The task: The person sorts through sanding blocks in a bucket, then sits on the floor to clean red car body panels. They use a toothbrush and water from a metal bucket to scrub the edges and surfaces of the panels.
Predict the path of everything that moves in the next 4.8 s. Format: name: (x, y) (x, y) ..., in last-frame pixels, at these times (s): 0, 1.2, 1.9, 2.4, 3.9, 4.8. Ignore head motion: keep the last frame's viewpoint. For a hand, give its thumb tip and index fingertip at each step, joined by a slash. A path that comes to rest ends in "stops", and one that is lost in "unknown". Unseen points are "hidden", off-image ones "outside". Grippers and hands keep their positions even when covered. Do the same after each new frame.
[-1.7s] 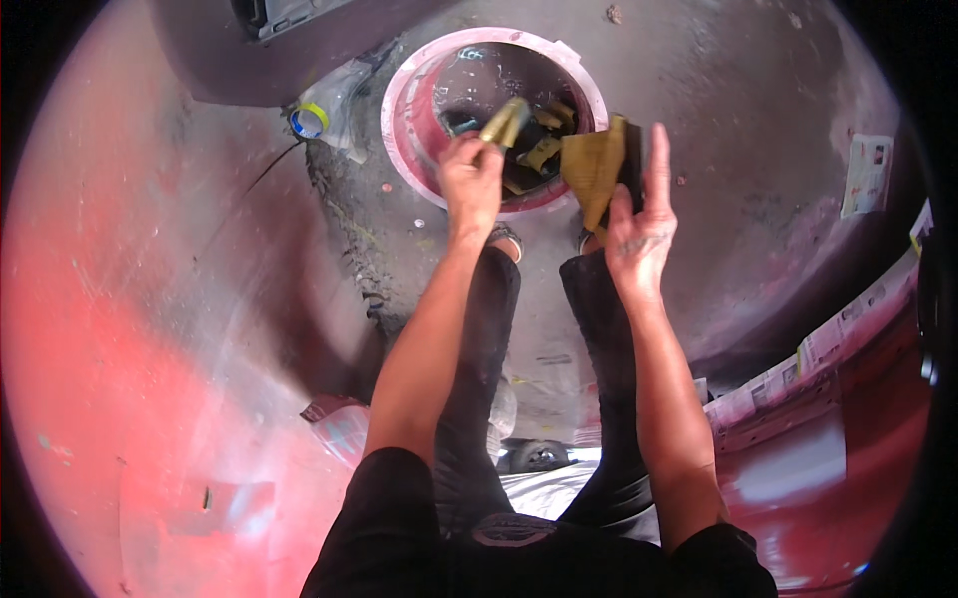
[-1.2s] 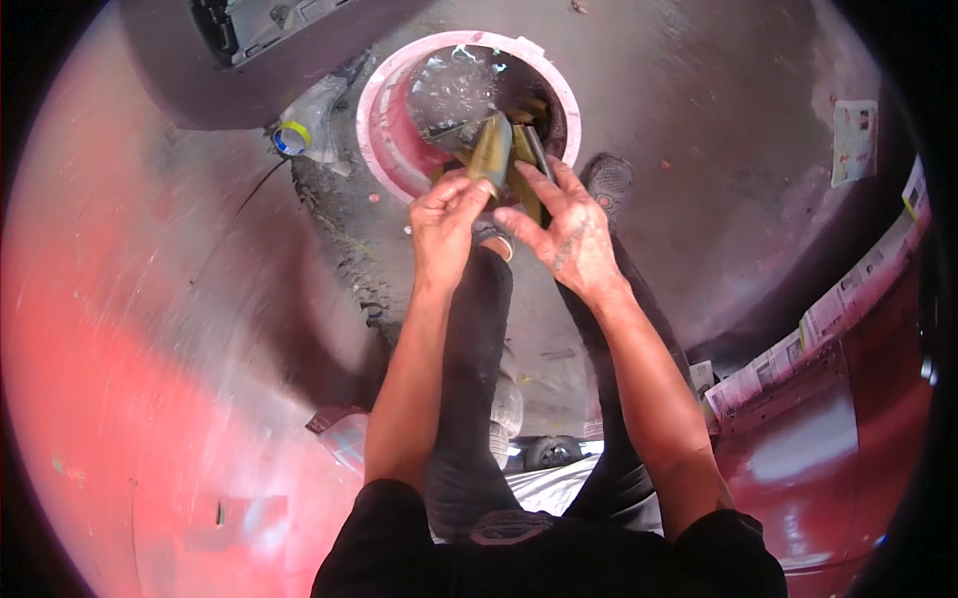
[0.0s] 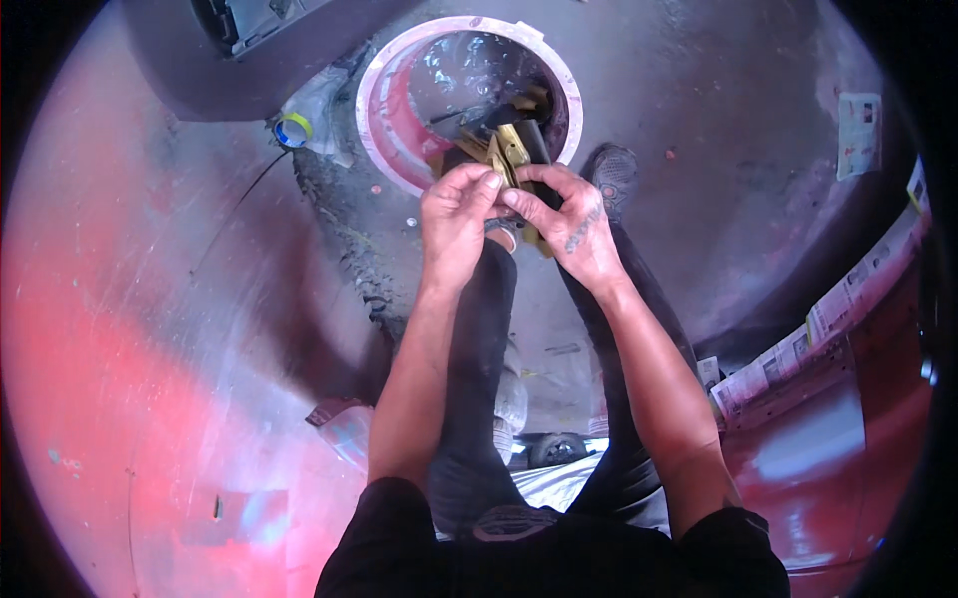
bunch of sandpaper with black sanding block: (534, 161) (543, 186) (524, 215) (550, 168) (541, 217) (542, 215)
folded yellow-backed sandpaper sheet: (506, 154) (498, 170) (515, 206) (548, 149) hidden hidden
folded yellow-backed sandpaper sheet: hidden hidden hidden hidden (516, 219) (513, 186)
clump of wet sandpaper scraps: (501, 123) (501, 123) (482, 117) (472, 115) (492, 129) (487, 124)
left hand: (492, 175)/(500, 173) (462, 188)/(471, 177) (507, 99)/(511, 90) (437, 161)/(452, 136) (509, 206)/(503, 179) (491, 162)/(476, 122)
right hand: (520, 192)/(523, 175) (536, 184)/(533, 186) (544, 231)/(548, 206) (565, 186)/(570, 162) (553, 216)/(541, 194) (555, 210)/(553, 186)

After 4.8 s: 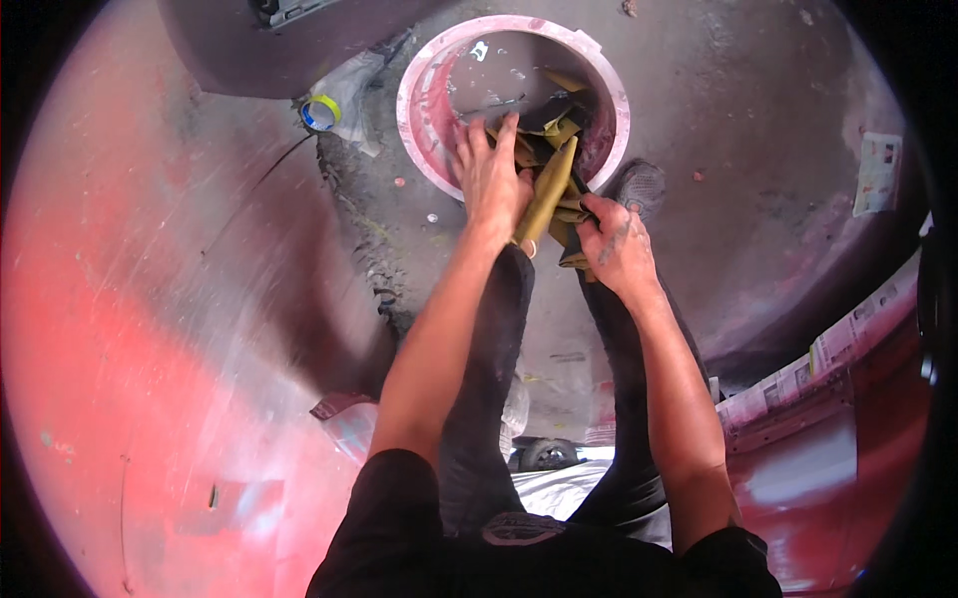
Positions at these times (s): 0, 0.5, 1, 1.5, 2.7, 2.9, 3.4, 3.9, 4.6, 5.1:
bunch of sandpaper with black sanding block: (573, 227) (564, 225) (579, 225) (582, 219) (594, 196) (586, 196) stops
folded yellow-backed sandpaper sheet: (545, 194) (529, 170) (532, 179) (559, 209) hidden hidden hidden hidden hidden hidden
curled grey and yellow sandpaper sheet: hidden hidden hidden hidden hidden hidden (469, 119) (473, 145) (477, 164) (486, 152)
clump of wet sandpaper scraps: (536, 132) (569, 99) stops
left hand: (523, 167)/(513, 126) (515, 157)/(487, 114) (523, 193)/(508, 163) (527, 191)/(542, 184) (490, 80)/(470, 69) (511, 91)/(487, 73) (468, 122)/(454, 120) (459, 152)/(436, 129) (466, 164)/(447, 107) (493, 154)/(459, 122)
right hand: (588, 223)/(586, 199) (576, 226)/(573, 201) (584, 202)/(575, 194) (575, 198)/(572, 187) (602, 195)/(596, 185) (598, 194)/(594, 185) (598, 189)/(596, 179) (595, 189)/(593, 178) (590, 192)/(586, 181) (593, 195)/(585, 182)

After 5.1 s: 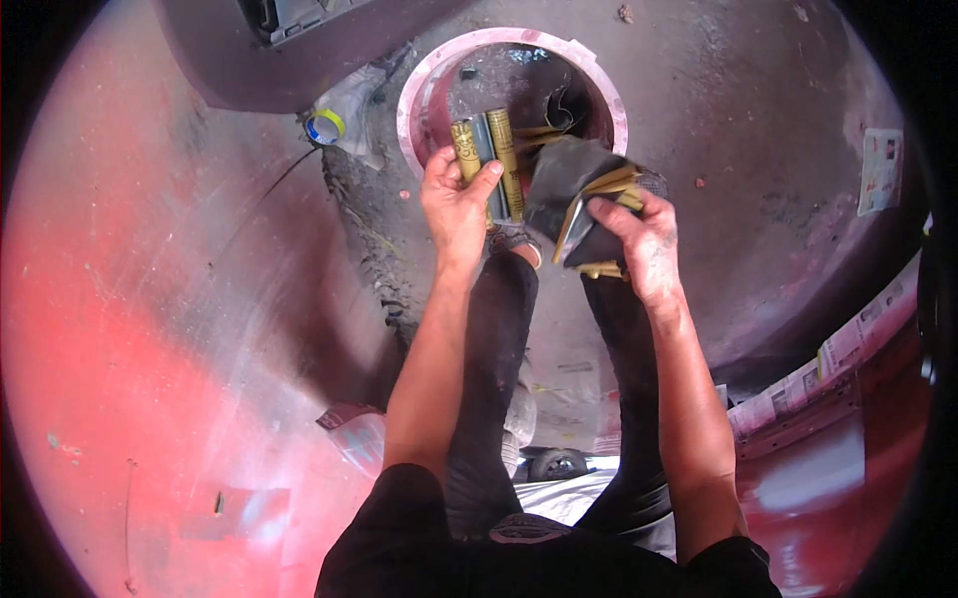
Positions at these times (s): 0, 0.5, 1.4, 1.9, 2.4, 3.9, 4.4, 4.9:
bunch of sandpaper with black sanding block: (584, 205) (562, 203) (565, 202) (563, 204) (577, 203) (580, 204) (595, 208) (592, 214)
curled grey and yellow sandpaper sheet: (488, 164) (494, 192) (507, 176) (521, 188) (508, 169) (534, 172) (556, 182) (534, 186)
left hand: (495, 166)/(462, 134) (496, 185)/(512, 160) (492, 194)/(508, 160) (517, 195)/(493, 130) (503, 177)/(500, 147) (533, 221)/(534, 190) (523, 197)/(513, 165) (486, 152)/(482, 148)
right hand: (594, 206)/(586, 193) (572, 232)/(557, 206) (569, 240)/(559, 199) (577, 234)/(563, 200) (589, 210)/(585, 193) (582, 207)/(578, 198) (590, 195)/(581, 192) (589, 198)/(580, 200)

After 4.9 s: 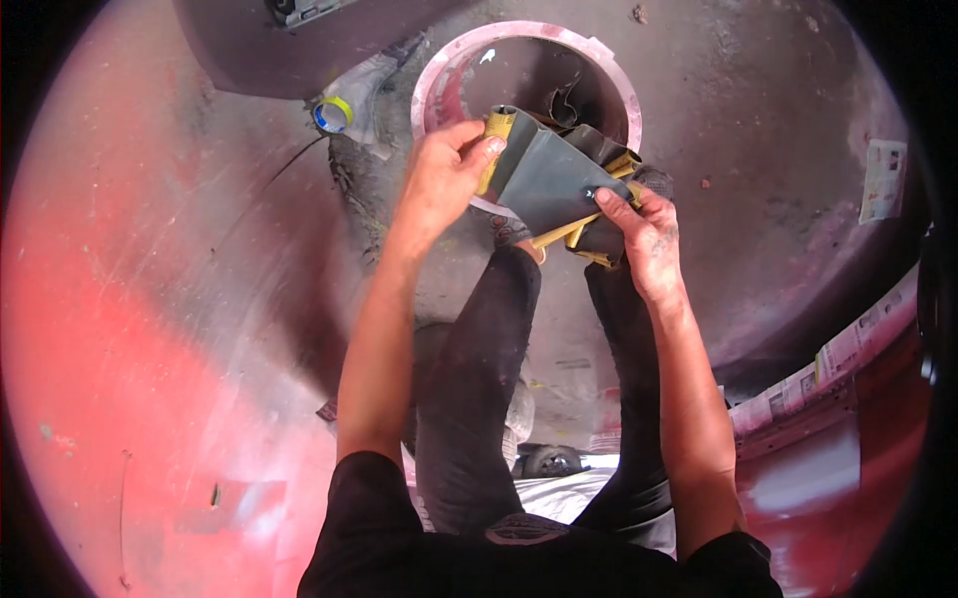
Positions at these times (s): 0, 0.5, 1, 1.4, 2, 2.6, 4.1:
bunch of sandpaper with black sanding block: (605, 209) (605, 199) (620, 209) (621, 203) (612, 203) (582, 215) (574, 411)
curled grey and yellow sandpaper sheet: (548, 179) (560, 186) (564, 176) (548, 171) (544, 172) (534, 201) (414, 342)
left hand: (502, 144)/(497, 140) (457, 151)/(487, 134) (530, 137)/(530, 138) (512, 129)/(521, 108) (508, 137)/(525, 110) (501, 178)/(498, 166) (369, 325)/(429, 312)
right hand: (603, 193)/(593, 196) (604, 194)/(600, 190) (624, 188)/(610, 186) (621, 187)/(610, 190) (612, 189)/(602, 189) (576, 198)/(569, 199) (592, 408)/(577, 359)

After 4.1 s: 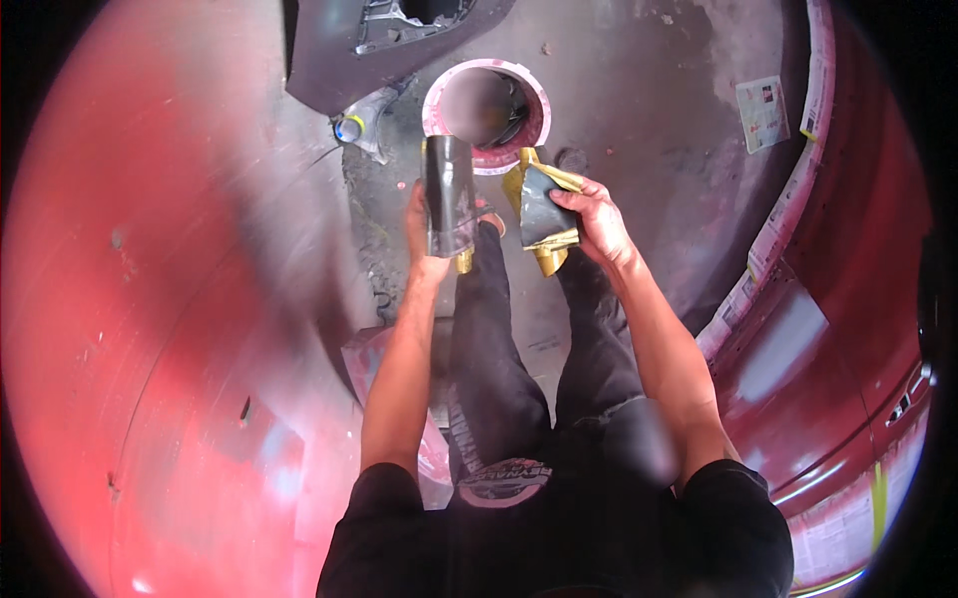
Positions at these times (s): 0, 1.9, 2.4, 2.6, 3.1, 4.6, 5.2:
bunch of sandpaper with black sanding block: (543, 208) (573, 273) (567, 235) (538, 204) (541, 204) (577, 241) (465, 411)
curled grey and yellow sandpaper sheet: (449, 197) (410, 254) (443, 250) (432, 248) (412, 266) (396, 320) (455, 415)
left hand: (425, 186)/(456, 180) (372, 271)/(369, 255) (399, 268)/(405, 251) (393, 269)/(395, 255) (384, 285)/(387, 269) (376, 328)/(373, 293) (456, 425)/(439, 414)
right hand: (551, 196)/(536, 180) (595, 275)/(578, 243) (574, 247)/(571, 220) (553, 214)/(551, 176) (562, 202)/(559, 147) (565, 249)/(571, 222) (496, 461)/(468, 399)

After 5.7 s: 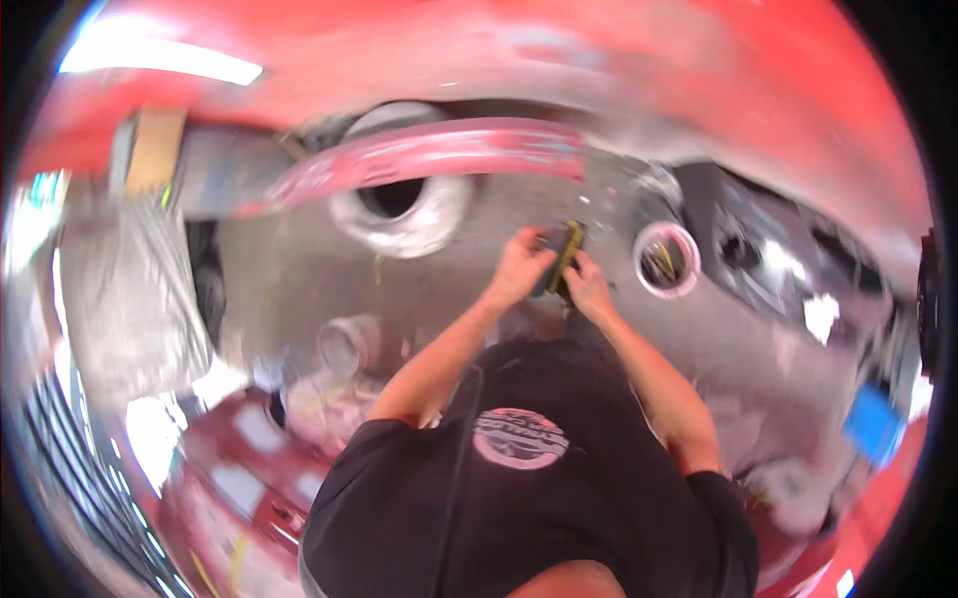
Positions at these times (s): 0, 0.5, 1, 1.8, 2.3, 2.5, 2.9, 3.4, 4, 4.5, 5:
bunch of sandpaper with black sanding block: (560, 259) (413, 288) (319, 300) (249, 345) (228, 325) (211, 317) (209, 322) (228, 271) (199, 348) (209, 371) (210, 393)
curled grey and yellow sandpaper sheet: (554, 259) (410, 291) (318, 303) (248, 350) (226, 328) (210, 321) (210, 327) hidden hidden hidden hidden
left hand: (553, 256)/(548, 243) (393, 296)/(390, 291) (319, 308)/(318, 303) (243, 354)/(241, 352) (225, 332)/(222, 332) (208, 325)/(207, 325) (211, 334)/(213, 336) (217, 374)/(219, 374) (245, 409)/(244, 407) (248, 432)/(247, 429) (236, 460)/(235, 458)
right hand: (565, 269)/(565, 255) (419, 283)/(423, 275) (330, 303)/(337, 298) (243, 334)/(256, 332) (223, 321)/(229, 320) (209, 313)/(213, 311) (205, 317)/(204, 314) (227, 272)/(229, 269) (198, 351)/(198, 349) (207, 371)/(207, 370) (207, 392)/(209, 392)

